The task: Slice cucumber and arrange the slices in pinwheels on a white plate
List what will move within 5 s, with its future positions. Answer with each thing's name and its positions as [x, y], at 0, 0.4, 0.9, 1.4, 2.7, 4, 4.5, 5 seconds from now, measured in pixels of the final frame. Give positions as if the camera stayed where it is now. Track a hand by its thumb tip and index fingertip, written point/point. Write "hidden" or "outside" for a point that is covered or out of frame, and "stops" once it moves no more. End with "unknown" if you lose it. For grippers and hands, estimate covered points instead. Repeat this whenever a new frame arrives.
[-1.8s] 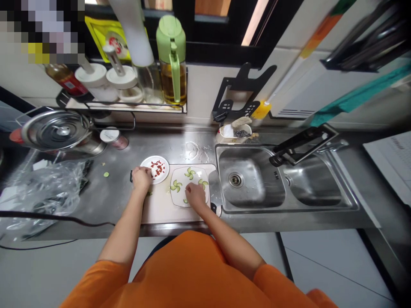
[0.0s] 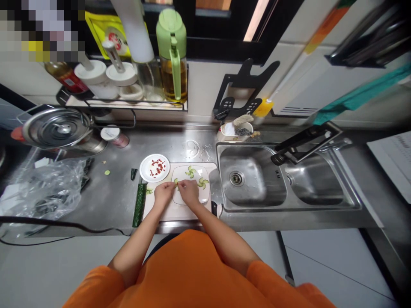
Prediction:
right hand: [180, 184]/[179, 186] [180, 184]/[179, 187] [180, 184]/[179, 187] [181, 186]/[180, 187] [188, 188]/[185, 189] [197, 177]/[194, 174] stops

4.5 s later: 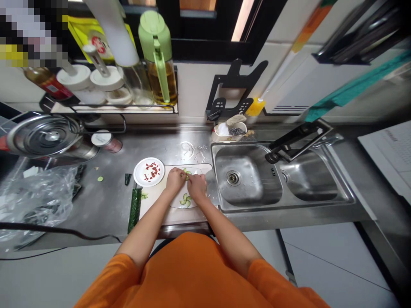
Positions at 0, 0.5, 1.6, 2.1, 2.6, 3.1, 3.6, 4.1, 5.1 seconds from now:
left hand: [184, 174]/[185, 174] [184, 174]/[186, 174] [183, 175]/[184, 173] [155, 174]/[155, 173] [151, 174]/[150, 174] [152, 174]/[151, 175] [153, 173]/[152, 175] [192, 181]/[193, 183] [196, 184]/[197, 185]
right hand: [190, 179]/[187, 174] [189, 179]/[186, 174] [191, 179]/[188, 175] [194, 184]/[191, 179] [193, 186]/[190, 182] [194, 186]/[191, 182] [198, 187]/[195, 183] [205, 190]/[202, 186] [202, 190]/[199, 186]

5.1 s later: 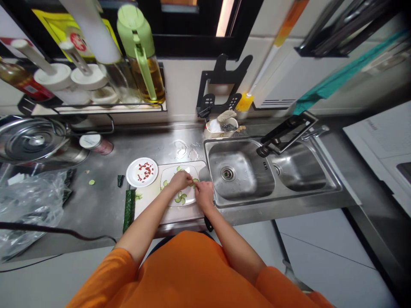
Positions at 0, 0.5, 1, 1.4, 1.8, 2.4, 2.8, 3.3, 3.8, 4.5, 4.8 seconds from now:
left hand: [191, 181]/[192, 182] [191, 181]/[192, 180] [191, 182]/[193, 182] [191, 183]/[192, 181] [189, 181]/[190, 179] [146, 181]/[147, 178] [145, 174]/[145, 173] [145, 173]/[144, 173] [145, 173]/[146, 175] [178, 197]/[179, 200] [178, 197]/[179, 200]
right hand: [197, 187]/[193, 183] [196, 186]/[193, 183] [196, 186]/[193, 183] [197, 186]/[193, 183] [198, 186]/[194, 183] [195, 189]/[191, 186] [193, 190]/[189, 188] [193, 190]/[189, 188] [193, 190]/[189, 188] [188, 197]/[185, 196] [185, 200]/[182, 197]

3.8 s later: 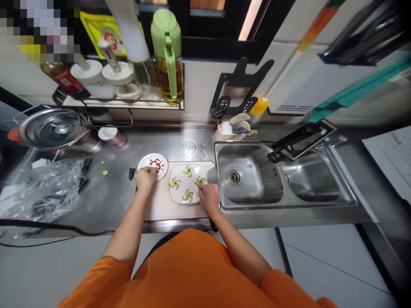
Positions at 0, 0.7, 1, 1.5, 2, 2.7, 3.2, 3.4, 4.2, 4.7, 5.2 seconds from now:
left hand: [156, 169]/[156, 171] [186, 195]/[186, 198] [186, 195]/[187, 198] [186, 195]/[187, 199] [186, 196]/[188, 196] [184, 196]/[185, 195] [171, 195]/[167, 189] [173, 195]/[170, 191] stops
right hand: [201, 189]/[197, 187] [195, 196]/[192, 195] [193, 198]/[189, 196] [192, 199]/[189, 196] [191, 198]/[189, 196] [194, 197]/[191, 194] [209, 193]/[207, 188] [208, 193]/[206, 190] [210, 192]/[206, 188] [209, 192]/[205, 187] [200, 191]/[202, 184]

